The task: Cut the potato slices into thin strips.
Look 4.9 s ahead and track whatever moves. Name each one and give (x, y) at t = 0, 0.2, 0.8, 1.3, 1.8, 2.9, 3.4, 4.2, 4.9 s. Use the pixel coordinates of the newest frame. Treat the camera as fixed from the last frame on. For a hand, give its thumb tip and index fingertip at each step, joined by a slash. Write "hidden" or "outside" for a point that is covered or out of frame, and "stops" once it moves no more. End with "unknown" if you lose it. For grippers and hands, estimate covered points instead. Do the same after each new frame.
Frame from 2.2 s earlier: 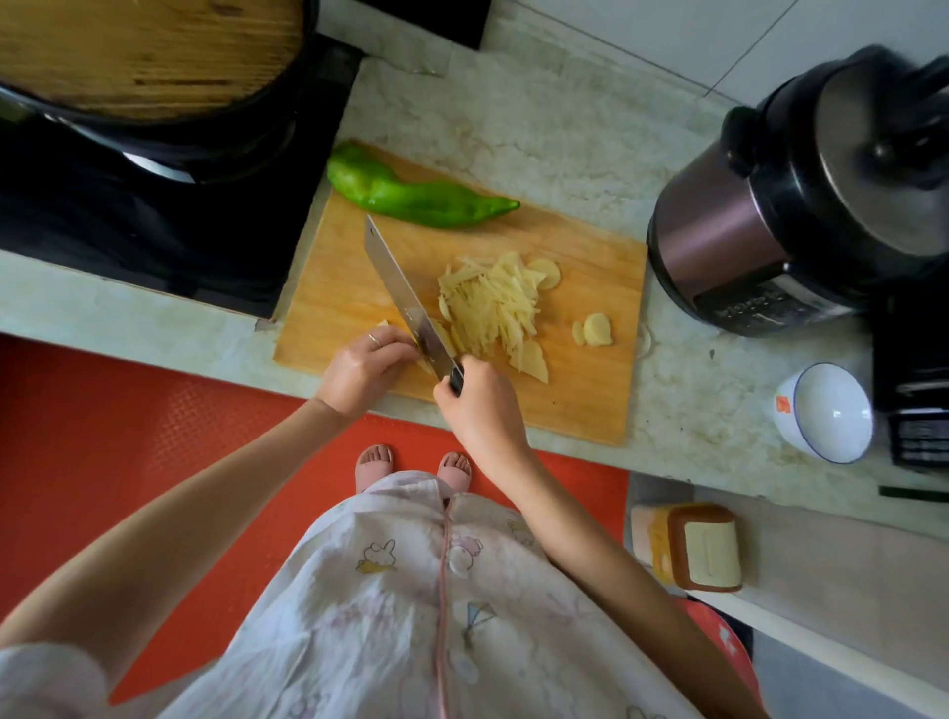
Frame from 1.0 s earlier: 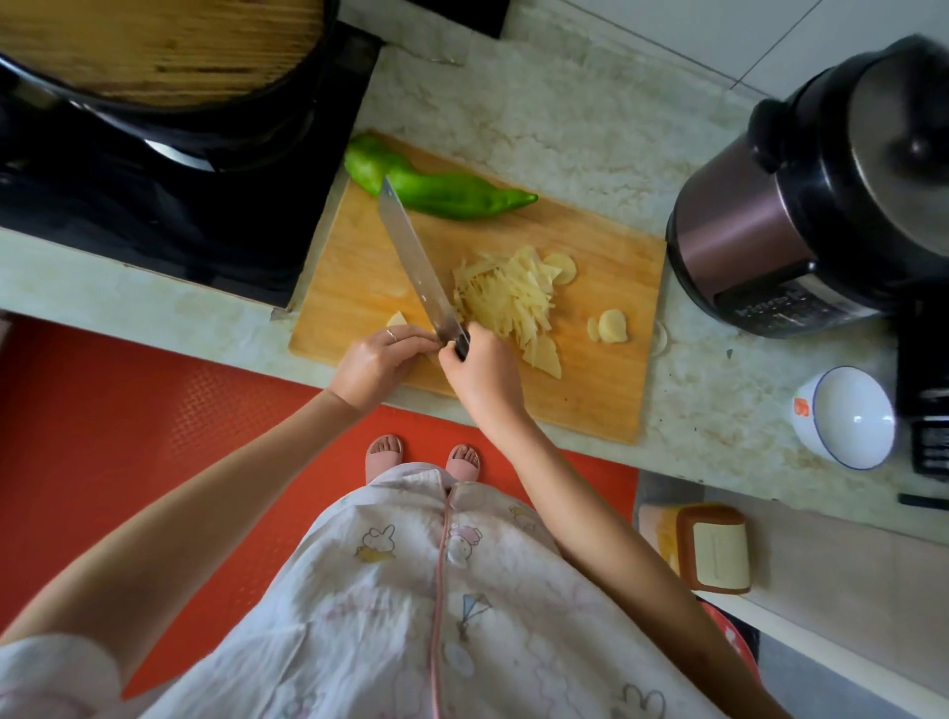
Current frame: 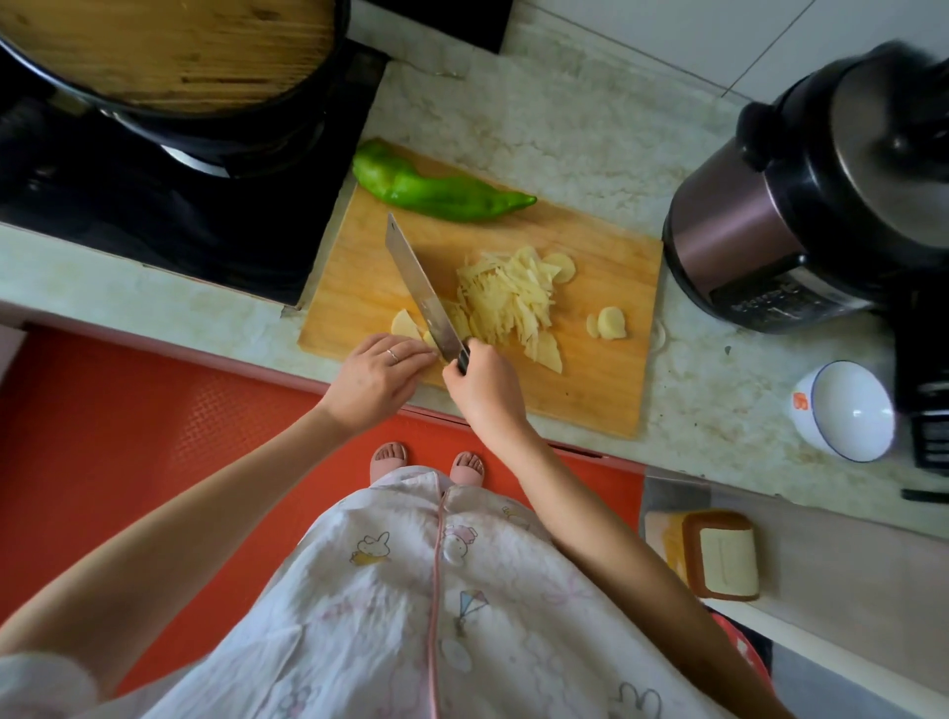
steel cleaver with black handle: (424, 292) (422, 298) (414, 287) (421, 289) (440, 294) (665, 267) (746, 285) (765, 328) (747, 310)
stack of potato slices: (544, 351) (544, 351) (544, 351) (544, 351) (544, 351) (561, 362) (568, 345) (627, 328) (599, 294)
wedge-shaped potato slice: (405, 325) (405, 325) (405, 325) (405, 325) (407, 334) (477, 325) stops
left hand: (421, 365)/(432, 354) (417, 368)/(431, 354) (414, 369)/(431, 358) (413, 370)/(434, 355) (417, 356)/(408, 309) (546, 361)/(575, 331) (568, 352)/(579, 339) (614, 347)/(627, 309) (595, 317)/(608, 307)
right hand: (457, 364)/(464, 377) (460, 366)/(467, 379) (451, 361)/(457, 370) (458, 362)/(464, 373) (467, 367)/(481, 382) (657, 339)/(670, 359) (705, 348)/(706, 365) (724, 388)/(738, 416) (709, 368)/(718, 392)

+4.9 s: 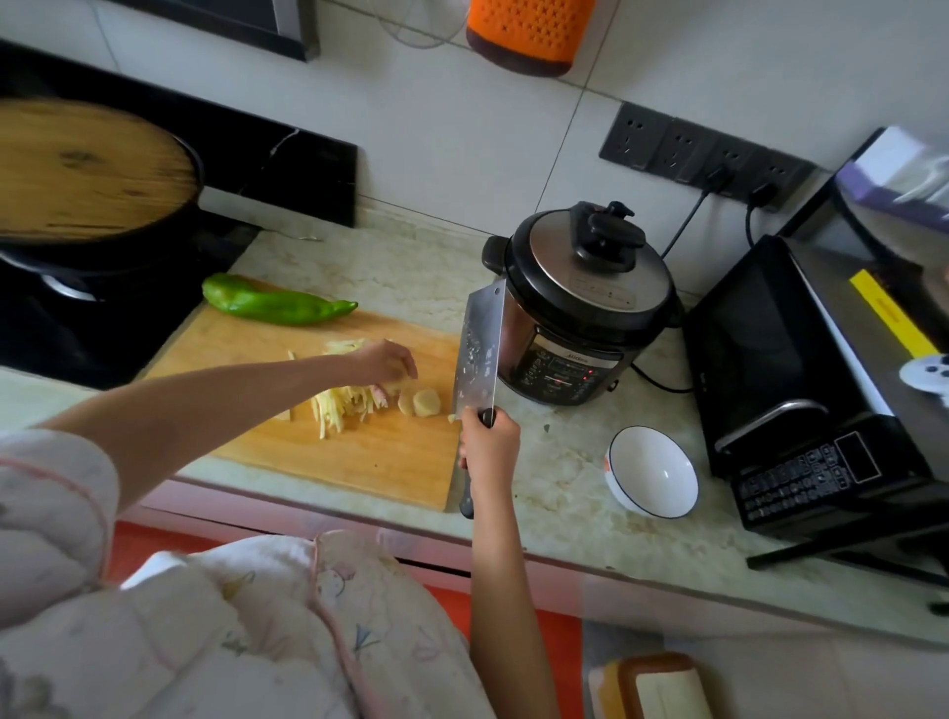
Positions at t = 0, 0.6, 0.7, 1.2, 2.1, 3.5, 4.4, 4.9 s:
steel cleaver with black handle: (479, 360) (473, 358) (476, 359) (485, 359) (460, 354) (308, 356) (302, 355) (332, 357)
stack of potato slices: (391, 371) (428, 391) (430, 400) (436, 394) (396, 356) (205, 390) (205, 391) (238, 376)
left hand: (396, 393)/(404, 383) (423, 409)/(435, 375) (426, 421)/(442, 385) (433, 418)/(438, 379) (400, 370)/(408, 354) (210, 403)/(202, 371) (209, 400)/(194, 376) (245, 385)/(259, 373)
right hand: (467, 416)/(470, 433) (464, 411)/(464, 428) (466, 413)/(466, 430) (477, 413)/(479, 432) (454, 407)/(455, 425) (320, 414)/(324, 431) (312, 416)/(318, 430) (337, 417)/(341, 428)

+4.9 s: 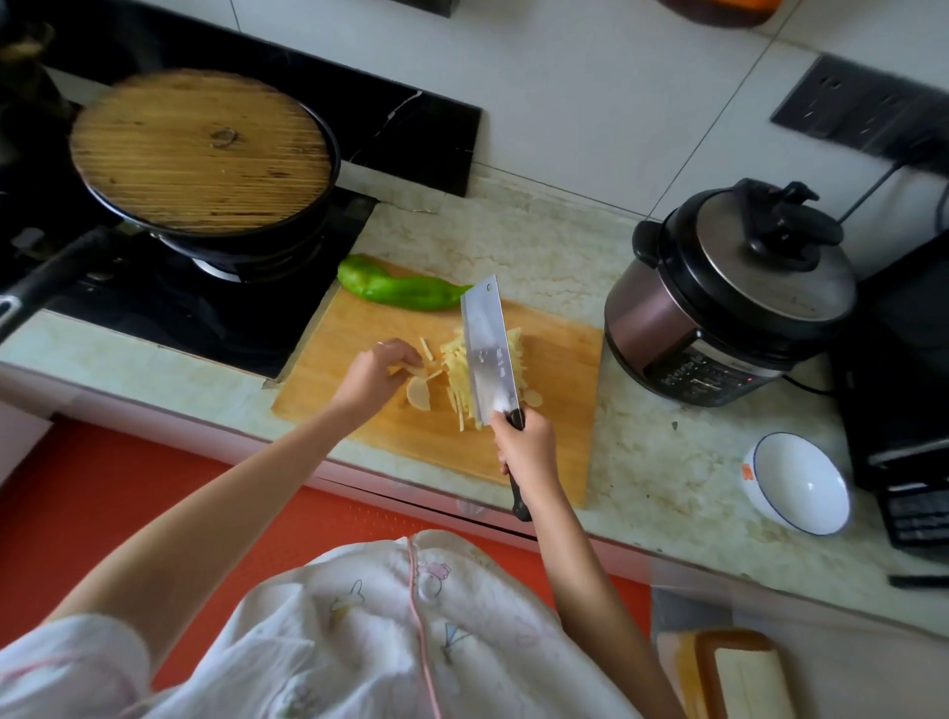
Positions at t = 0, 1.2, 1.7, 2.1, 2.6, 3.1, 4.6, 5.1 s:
steel cleaver with black handle: (491, 359) (500, 355) (498, 356) (503, 355) (497, 352) (485, 345) (489, 352) (460, 357)
stack of potato slices: (394, 371) (417, 392) stops
left hand: (399, 379)/(411, 368) (430, 410)/(411, 356) (420, 417)/(422, 376) (410, 402)/(433, 393) (408, 397)/(410, 347) (373, 404)/(381, 374) (415, 414)/(430, 383) (414, 413)/(428, 387)
right hand: (496, 420)/(502, 433) (505, 417)/(514, 429) (504, 419)/(513, 433) (506, 419)/(518, 432) (503, 412)/(510, 426) (492, 406)/(496, 419) (494, 413)/(504, 428) (471, 411)/(485, 429)

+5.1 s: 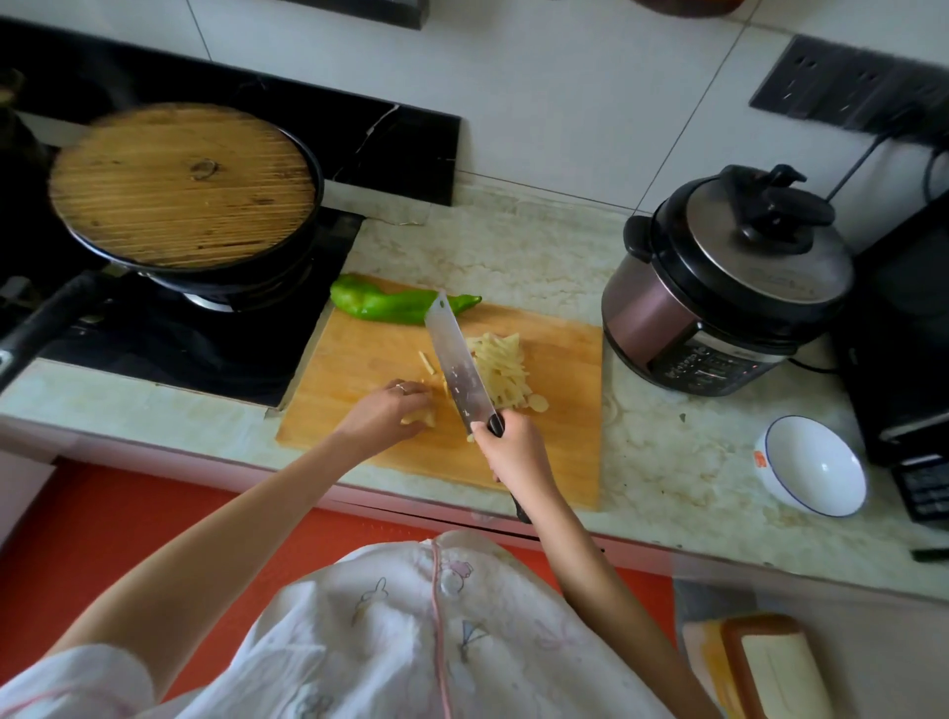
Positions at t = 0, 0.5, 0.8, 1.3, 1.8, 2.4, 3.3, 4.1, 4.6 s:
steel cleaver with black handle: (461, 371) (439, 389) (420, 381) (436, 375) (414, 388) (407, 382) (404, 383) (400, 377) (396, 384)
left hand: (419, 430)/(431, 402) (418, 427)/(416, 389) (420, 427)/(412, 397) (415, 442)/(423, 407) (408, 420)/(410, 407) stops
right hand: (476, 424)/(492, 441) (447, 440)/(457, 448) (436, 433)/(441, 434) (457, 429)/(466, 441) (445, 437)/(449, 434) (442, 442)/(443, 448) (436, 442)/(436, 446) (430, 434)/(432, 437) (428, 440)/(433, 436)

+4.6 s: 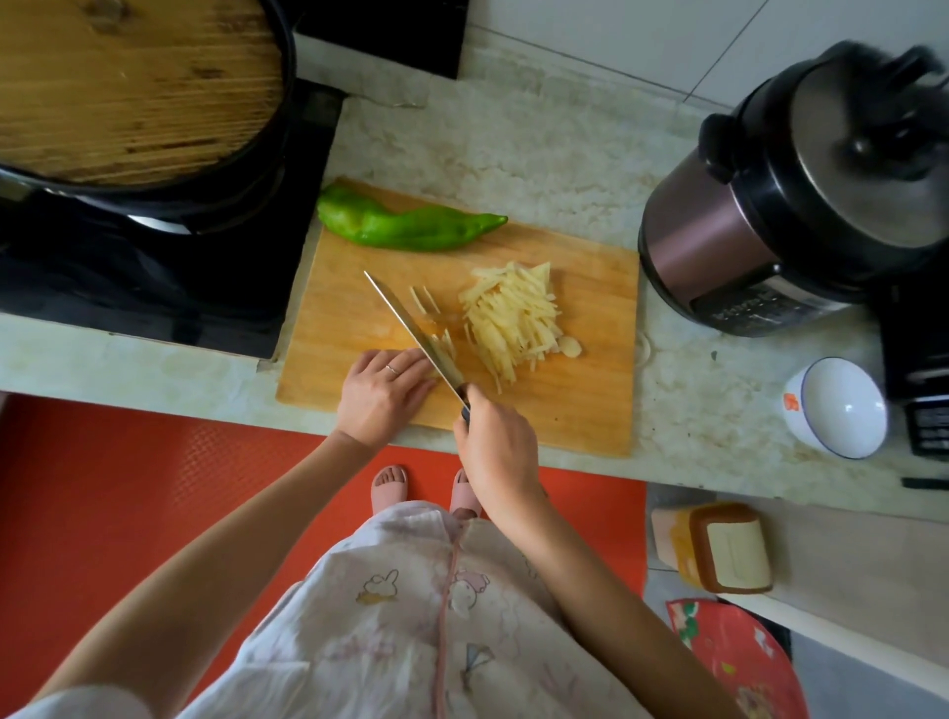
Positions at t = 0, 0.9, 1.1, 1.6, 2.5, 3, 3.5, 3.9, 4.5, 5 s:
right hand: (462, 405)/(466, 398) (470, 400)/(476, 412) (462, 403)/(464, 404) (461, 403)/(463, 407) (467, 408)/(471, 414) (474, 414)/(477, 423) (454, 404)/(458, 408) (464, 417)/(466, 423) (457, 414)/(460, 408) (468, 426)/(463, 415)

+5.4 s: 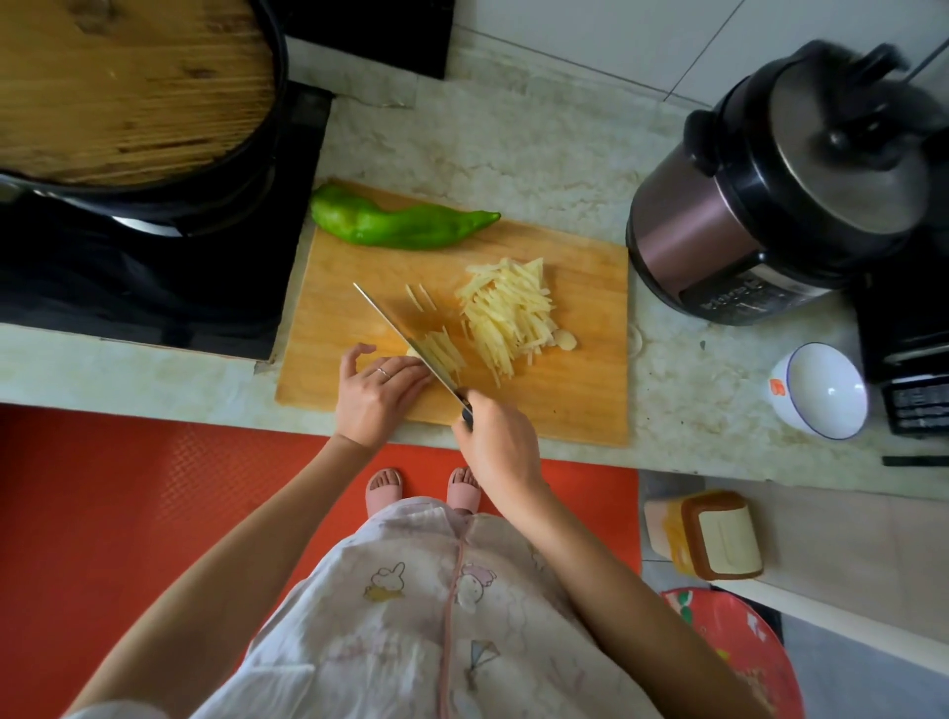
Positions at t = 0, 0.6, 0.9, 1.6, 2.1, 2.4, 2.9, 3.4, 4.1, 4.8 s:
steel cleaver with black handle: (411, 344) (418, 360) (415, 357) (421, 362) (414, 340) (418, 344) (415, 353) (414, 358) (408, 360) (389, 352)
left hand: (425, 363)/(420, 363) (419, 359)/(414, 364) (420, 360)/(415, 363) (419, 364)/(419, 366) (421, 367)/(424, 366) (411, 376)/(415, 366) (412, 373)/(414, 368) (414, 373)/(415, 367) (409, 374)/(412, 370) (404, 375)/(410, 373)
right hand: (460, 412)/(464, 419) (472, 422)/(469, 414) (472, 418)/(469, 415) (480, 423)/(475, 418) (460, 408)/(467, 423) (470, 417)/(478, 434) (470, 422)/(473, 433) (474, 421)/(479, 437) (472, 422)/(478, 439) (447, 412)/(456, 424)

